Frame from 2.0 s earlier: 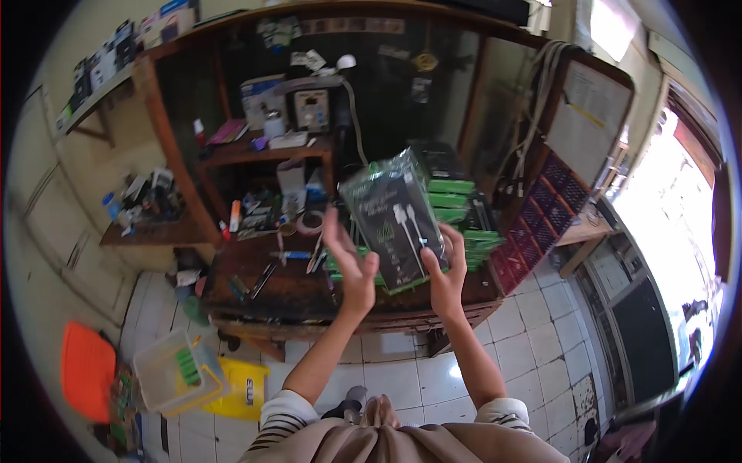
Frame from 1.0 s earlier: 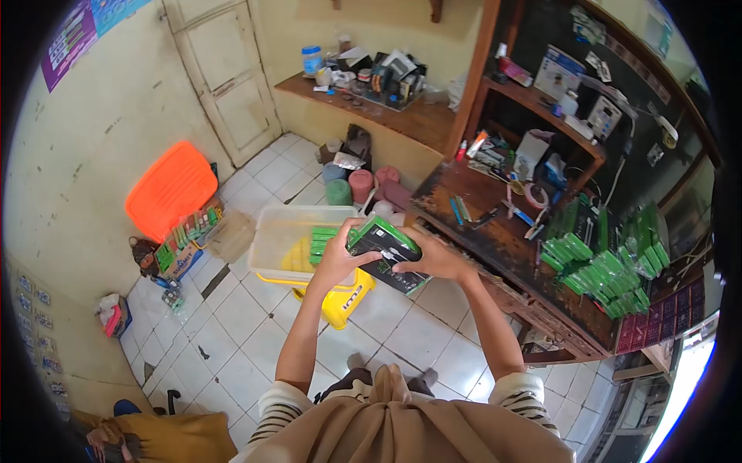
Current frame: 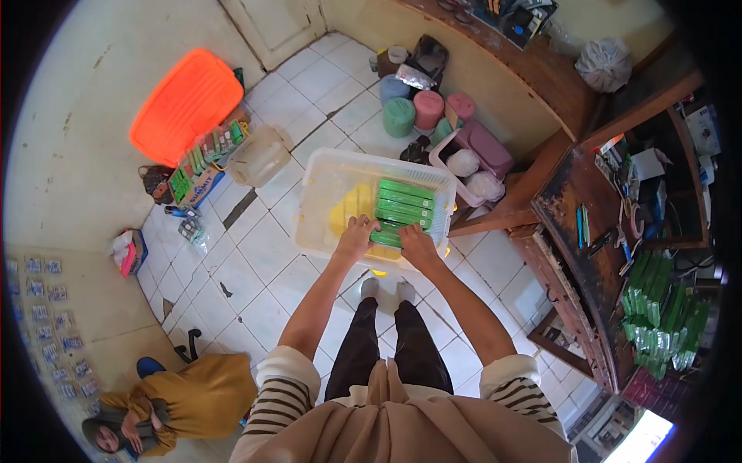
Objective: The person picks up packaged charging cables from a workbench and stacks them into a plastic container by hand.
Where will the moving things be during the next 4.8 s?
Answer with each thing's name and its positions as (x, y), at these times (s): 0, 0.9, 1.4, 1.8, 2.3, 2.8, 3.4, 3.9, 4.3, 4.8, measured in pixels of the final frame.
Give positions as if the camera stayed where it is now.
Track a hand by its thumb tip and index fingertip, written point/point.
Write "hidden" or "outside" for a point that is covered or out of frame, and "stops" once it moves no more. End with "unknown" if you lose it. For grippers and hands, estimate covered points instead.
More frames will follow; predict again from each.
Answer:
green and black cable package: hidden hidden hidden hidden hidden hidden hidden hidden (670, 380) (619, 349)
left hand: (372, 244)/(377, 230) (381, 234)/(374, 210) (385, 233)/(371, 208) (411, 270)/(415, 251) (440, 344)/(441, 339) (654, 402)/(657, 399) unknown
right hand: (404, 249)/(403, 234) (410, 254)/(412, 251) (403, 254)/(409, 254) (474, 306)/(478, 312) (451, 419)/(445, 420) (642, 417)/(644, 415) unknown

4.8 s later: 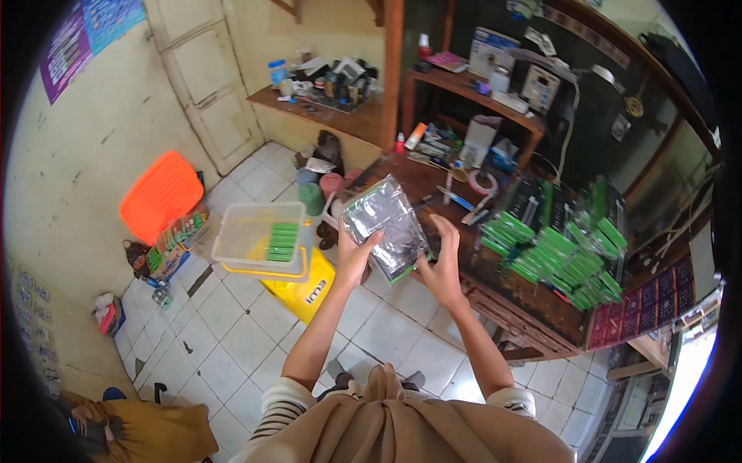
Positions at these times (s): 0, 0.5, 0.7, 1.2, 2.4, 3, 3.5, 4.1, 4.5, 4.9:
green and black cable package: (386, 228) (257, 226) (239, 224) (258, 236) (281, 264) (277, 258) stops
left hand: (381, 233)/(358, 209) (241, 222)/(232, 215) (220, 217)/(222, 211) (248, 241)/(248, 228) (277, 268)/(271, 254) (269, 259)/(266, 245) (270, 314)/(275, 312) (377, 350)/(383, 346) (546, 296)/(555, 285) (610, 219)/(599, 193)
right hand: (422, 254)/(431, 219) (266, 261)/(262, 232) (262, 240)/(255, 222) (274, 247)/(272, 234) (287, 268)/(293, 265) (282, 251)/(284, 254) (330, 365)/(336, 369) (409, 419)/(407, 421) (571, 335)/(576, 328) (628, 234)/(628, 239)

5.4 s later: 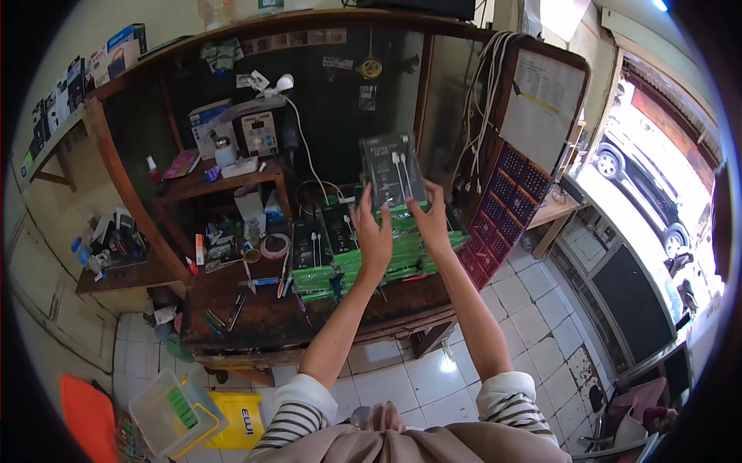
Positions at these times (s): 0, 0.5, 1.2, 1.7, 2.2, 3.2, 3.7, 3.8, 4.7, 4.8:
green and black cable package: (393, 171) (371, 264) (241, 383) (145, 419) (142, 410) (165, 423) (171, 426) (158, 423) (156, 414) (156, 414)
left hand: (387, 206)/(370, 187) (348, 259)/(311, 205) (248, 381)/(210, 362) (146, 420)/(117, 409) (159, 417)/(143, 411) (180, 425)/(188, 429) (187, 421)/(195, 429) (184, 422)/(193, 429) (201, 436)/(193, 427) (201, 437)/(192, 427)
right hand: (407, 199)/(422, 181) (401, 292)/(406, 261) (253, 366)/(235, 308) (163, 416)/(162, 400) (157, 407)/(153, 395) (195, 427)/(187, 420) (193, 429)/(186, 422) (194, 429)/(188, 423) (212, 419)/(209, 417) (209, 419)/(207, 418)

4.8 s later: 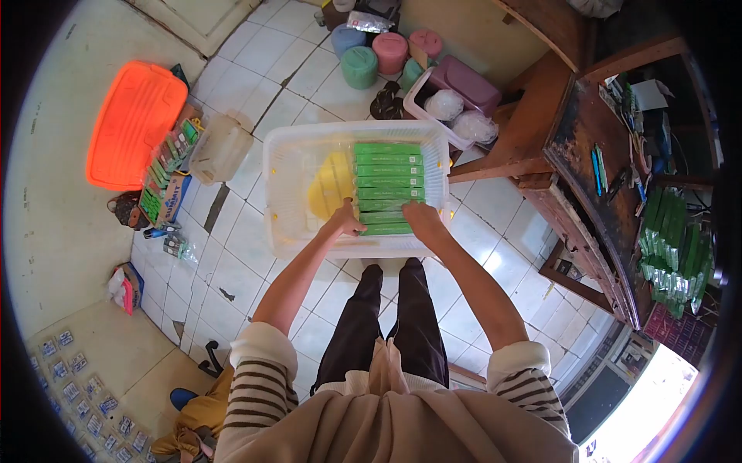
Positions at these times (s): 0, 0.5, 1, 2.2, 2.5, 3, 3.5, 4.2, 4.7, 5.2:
clear plastic container with yellow handle: (356, 190) (356, 190) (356, 189) (362, 195) (375, 182) stops
left hand: (363, 229)/(349, 200) (365, 193)/(338, 176) (368, 174)/(348, 170) (301, 245)/(279, 222) (351, 169)/(337, 162) (366, 170)/(351, 153) (367, 290)/(374, 278) (551, 335)/(553, 333) (696, 315)/(704, 307) (697, 305)/(703, 300)
right hand: (412, 220)/(409, 216) (438, 180)/(438, 165) (441, 179)/(450, 158) (451, 162)/(450, 132) (391, 179)/(388, 142) (397, 185)/(392, 142) (489, 280)/(487, 272) (555, 353)/(554, 348) (693, 324)/(687, 320) (699, 308)/(696, 313)

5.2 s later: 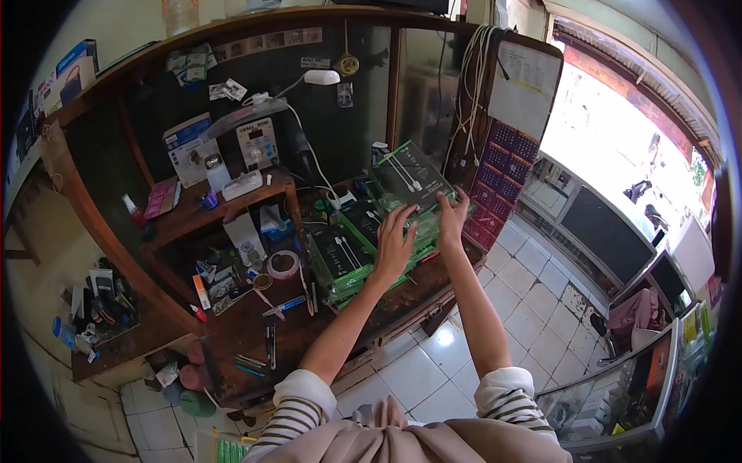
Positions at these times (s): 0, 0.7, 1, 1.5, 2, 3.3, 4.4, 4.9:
green and black cable package: (412, 179) (378, 280) (334, 337) (248, 447) outside outside outside outside
left hand: (415, 224)/(412, 207) (361, 307)/(338, 287) (319, 355)/(296, 337) outside/(206, 449) outside outside outside outside
right hand: (439, 193)/(453, 189) (415, 295)/(410, 278) (374, 331)/(362, 327) (264, 427)/(245, 414) outside outside (225, 460)/(217, 462) (224, 461)/(214, 462)

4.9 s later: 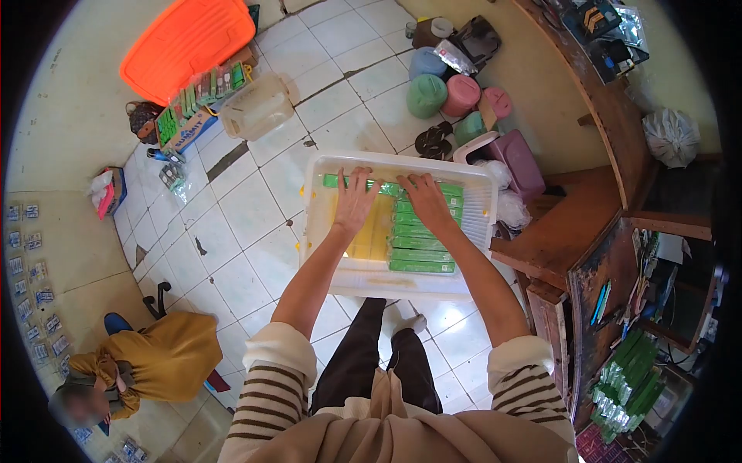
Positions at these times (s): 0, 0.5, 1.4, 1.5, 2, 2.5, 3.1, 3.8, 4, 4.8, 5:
green and black cable package: (362, 184) (361, 183) (362, 180) (361, 180) (361, 178) (375, 175) stops
green and black cable package: (647, 416) (647, 416) (647, 416) (647, 416) (647, 416) (647, 416) (647, 416) (647, 416) (648, 421) (619, 454) (619, 439)
left hand: (369, 194)/(382, 179) (366, 194)/(390, 176) (357, 212)/(364, 177) (356, 213)/(363, 176) (364, 179)/(334, 179) (372, 212)/(359, 191) (531, 400)/(539, 396) (642, 419)/(655, 403) (641, 424)/(654, 410) unknown
right hand: (412, 195)/(403, 178) (414, 196)/(403, 180) (400, 199)/(389, 183) (398, 199)/(389, 183) (401, 202)/(388, 186) (422, 219)/(411, 202) (537, 414)/(542, 409) (640, 420)/(641, 420) (637, 424)/(640, 424) (597, 456)/(612, 450) (596, 444)/(620, 435)

